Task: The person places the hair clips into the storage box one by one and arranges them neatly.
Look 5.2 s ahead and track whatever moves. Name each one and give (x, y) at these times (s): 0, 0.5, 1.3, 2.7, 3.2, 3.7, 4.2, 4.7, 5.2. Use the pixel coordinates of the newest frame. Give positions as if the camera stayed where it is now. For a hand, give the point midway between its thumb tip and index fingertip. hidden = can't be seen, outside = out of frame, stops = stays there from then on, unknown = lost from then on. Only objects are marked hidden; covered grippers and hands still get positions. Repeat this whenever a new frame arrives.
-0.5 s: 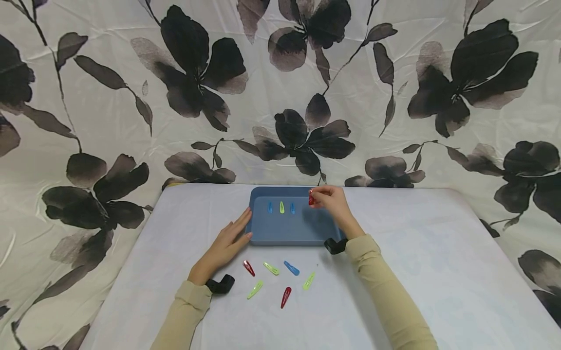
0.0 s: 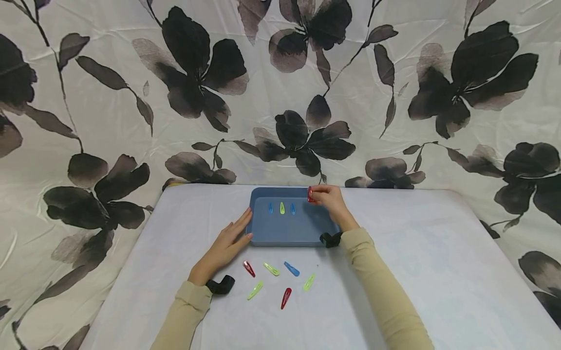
red hair clip: (310, 194) (307, 199) (305, 208) hidden (305, 209) stops
right hand: (302, 191) (299, 197) (297, 205) (285, 210) (290, 236) (301, 273) (300, 277) stops

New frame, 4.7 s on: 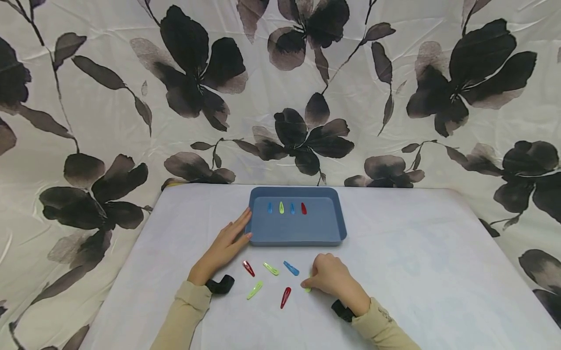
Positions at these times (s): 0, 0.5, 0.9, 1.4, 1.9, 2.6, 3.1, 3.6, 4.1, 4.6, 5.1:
lime green hair clip: (309, 286) (310, 277) (308, 274) (309, 256) (311, 221) (312, 195) (313, 203) (314, 208) stops
right hand: (301, 283) (301, 279) (299, 275) (300, 258) (301, 224) (304, 196) (306, 202) (308, 207) (311, 209) (305, 201) (285, 214)

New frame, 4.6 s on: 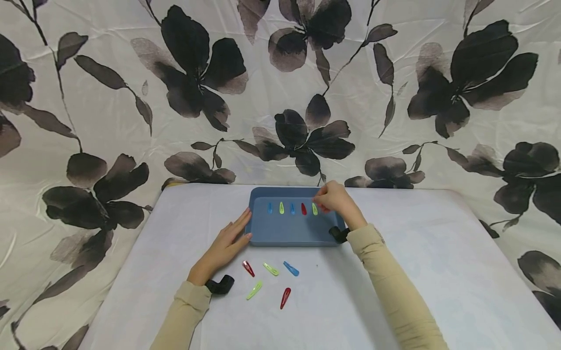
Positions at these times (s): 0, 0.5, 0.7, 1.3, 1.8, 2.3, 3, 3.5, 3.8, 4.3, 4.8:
red hair clip: (286, 298) (286, 298) (286, 298) (286, 298) (286, 298) (286, 298) (280, 292) (272, 260) (268, 234) (269, 211) (271, 215)
right hand: (306, 201) (285, 215) (278, 230) (273, 287) (275, 297) (275, 296) (272, 290) (266, 260) (262, 237) (262, 210) (264, 212)

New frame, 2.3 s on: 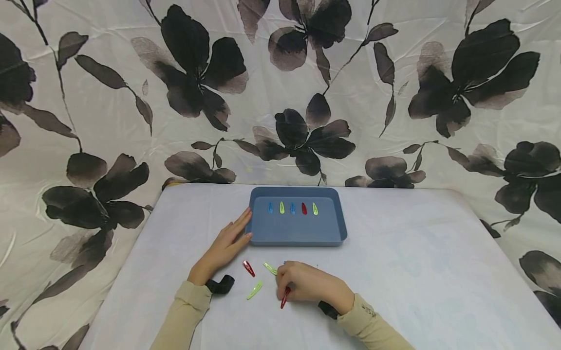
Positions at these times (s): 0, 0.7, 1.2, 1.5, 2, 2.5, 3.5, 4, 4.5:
red hair clip: (286, 297) (280, 292) (272, 260) (268, 234) (269, 211) (272, 214) (270, 224) stops
right hand: (275, 296) (272, 290) (266, 260) (262, 237) (262, 209) (264, 212) (262, 222) (264, 222) (268, 219)

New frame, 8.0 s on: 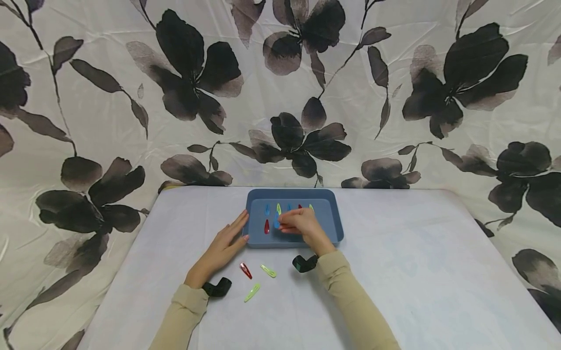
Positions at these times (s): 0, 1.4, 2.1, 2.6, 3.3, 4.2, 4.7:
right hand: (271, 218) (273, 223) (274, 225) (270, 224) (260, 257) (263, 272) (264, 271)

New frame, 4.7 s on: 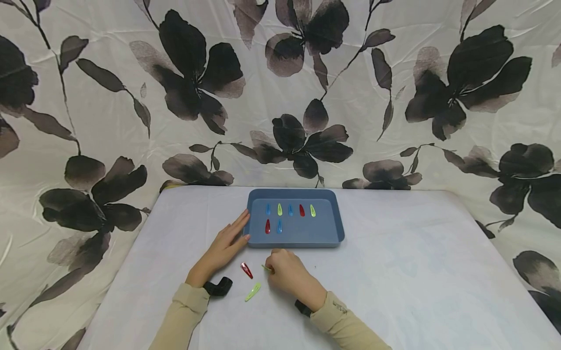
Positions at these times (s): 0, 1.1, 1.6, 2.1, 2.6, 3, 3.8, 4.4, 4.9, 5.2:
lime green hair clip: (267, 268) (272, 231) (284, 215) (290, 221) (292, 225) stops
right hand: (265, 271) (267, 231) (277, 215) (283, 220) (284, 223) (284, 225) (284, 219) (271, 216) (247, 240) (239, 273)

